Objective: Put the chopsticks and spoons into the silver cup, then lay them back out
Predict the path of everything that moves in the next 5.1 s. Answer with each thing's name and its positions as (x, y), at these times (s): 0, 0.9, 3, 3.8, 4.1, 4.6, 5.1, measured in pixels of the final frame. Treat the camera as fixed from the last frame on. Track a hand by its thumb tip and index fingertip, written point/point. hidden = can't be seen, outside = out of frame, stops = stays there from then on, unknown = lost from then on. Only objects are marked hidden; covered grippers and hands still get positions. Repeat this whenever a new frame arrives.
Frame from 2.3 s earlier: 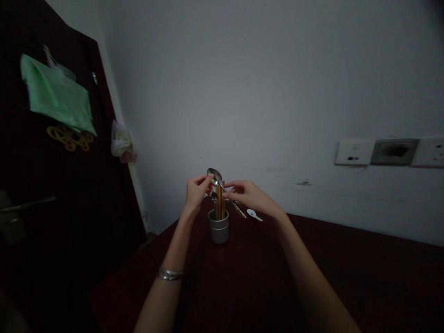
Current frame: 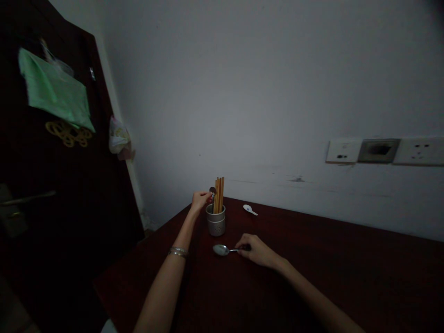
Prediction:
long thin metal spoon: (214, 203) (206, 193) (189, 228) stops
wooden chopstick: hidden hidden hidden hidden (210, 192) (200, 176) (219, 226)
wooden chopstick: hidden hidden hidden hidden (210, 192) (201, 176) (221, 223)
left hand: (213, 193)/(212, 196) (201, 178)/(202, 180) (209, 200)/(209, 202) (218, 200)/(218, 203) (213, 191)/(215, 194) (201, 169)/(202, 172) (222, 213)/(224, 215)
right hand: (240, 252)/(236, 250) (241, 252)/(237, 251) (254, 234)/(251, 238) (254, 235)/(250, 239) (254, 235)/(250, 239) (254, 230)/(251, 233) (226, 233)/(222, 228)

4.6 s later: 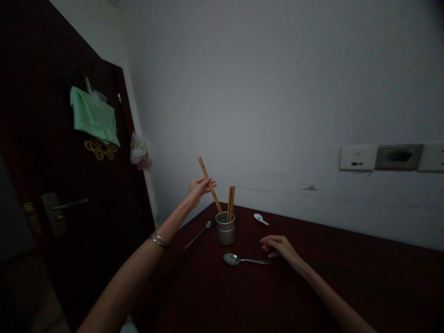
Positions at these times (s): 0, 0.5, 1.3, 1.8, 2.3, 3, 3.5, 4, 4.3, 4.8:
wooden chopstick: (210, 185) (227, 233) (219, 230) (182, 271) (178, 279) stops
wooden chopstick: (211, 185) (230, 230) (231, 229) (268, 230) (276, 243) stops
wooden chopstick: hidden hidden hidden hidden hidden hidden hidden hidden (230, 204) (223, 197)
wooden chopstick: hidden hidden hidden hidden hidden hidden hidden hidden (231, 204) (224, 197)
left hand: (211, 179)/(212, 181) (230, 221)/(233, 223) (223, 220)/(227, 218) (195, 259)/(196, 259) (190, 266)/(194, 260) (204, 228)/(203, 227) (232, 198)/(227, 191) (233, 202)/(234, 201) (233, 203)/(234, 202) (226, 188)/(226, 187)
right hand: (264, 240)/(261, 243) (235, 241)/(231, 236) (233, 241)/(232, 239) (276, 238)/(274, 240) (282, 246)/(279, 245) (287, 238)/(284, 239) stops

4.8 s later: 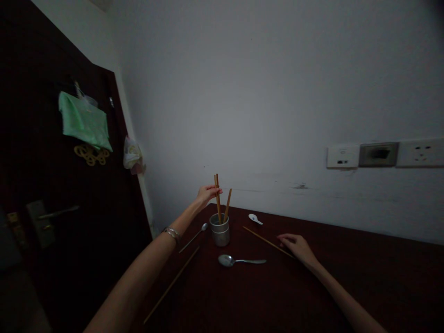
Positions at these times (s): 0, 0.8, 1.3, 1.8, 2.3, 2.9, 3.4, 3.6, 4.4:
wooden chopstick: (217, 199) (239, 220) (214, 209) (176, 233) (177, 238) (185, 227) hidden hidden hidden
wooden chopstick: (219, 199) (241, 219) (258, 237) (277, 259) (277, 260) (252, 314) (244, 312) stops
left hand: (220, 189)/(220, 189) (240, 197)/(240, 197) (215, 191)/(215, 193) (189, 223)/(185, 225) (188, 231)/(188, 232) (194, 226)/(193, 228) unknown
right hand: (281, 237)/(278, 239) (246, 222)/(242, 219) (255, 236)/(256, 235) (278, 258)/(275, 260) (277, 259)/(274, 260) (260, 316)/(251, 315) (249, 315)/(243, 313) (248, 315)/(241, 310) (245, 301)/(241, 304)

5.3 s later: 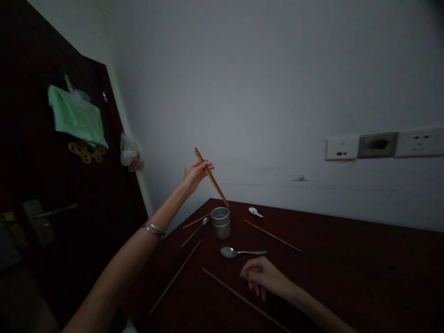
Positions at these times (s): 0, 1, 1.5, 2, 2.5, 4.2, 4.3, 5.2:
silver cup: (221, 223) (221, 223) (221, 223) (221, 223) (221, 223) hidden (231, 201) (231, 202)
wooden chopstick: (211, 178) (178, 233) (156, 268) (159, 265) (170, 249) stops
wooden chopstick: (212, 177) (268, 277) (287, 284) (287, 271) (280, 273) (276, 273) stops
left hand: (208, 165)/(209, 162) (185, 212)/(181, 214) (172, 245)/(167, 244) (174, 246)/(169, 242) (180, 226)/(177, 220) unknown
right hand: (242, 273)/(241, 277) (272, 284)/(267, 279) (298, 294)/(292, 288) (289, 279)/(290, 274) (279, 279)/(283, 276) (277, 263)/(281, 276) stops

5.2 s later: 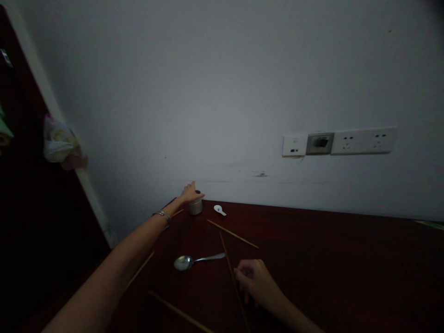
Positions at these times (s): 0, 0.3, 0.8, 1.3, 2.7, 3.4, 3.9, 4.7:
white ceramic spoon: (219, 210) (219, 210) (219, 209) (213, 207) (183, 229) (192, 228) (190, 229) (196, 229)

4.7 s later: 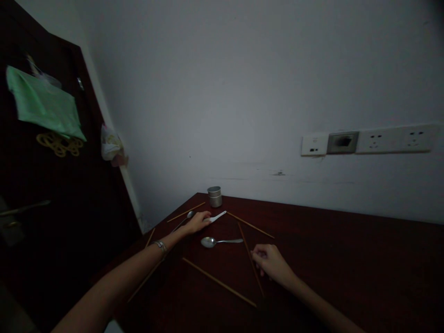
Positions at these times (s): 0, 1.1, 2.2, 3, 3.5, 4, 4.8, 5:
white ceramic spoon: (216, 217) hidden (208, 220) stops
wooden chopstick: (251, 258) (251, 258) (251, 258) (251, 258) (251, 258) (251, 258) (251, 258) (252, 267)
right hand: (253, 254)/(254, 262) (253, 253)/(254, 262) (347, 267)/(345, 260) (354, 272)/(351, 264) (353, 270)/(353, 267) (355, 273)/(351, 266) (268, 271)/(268, 269) (249, 274)/(254, 270)

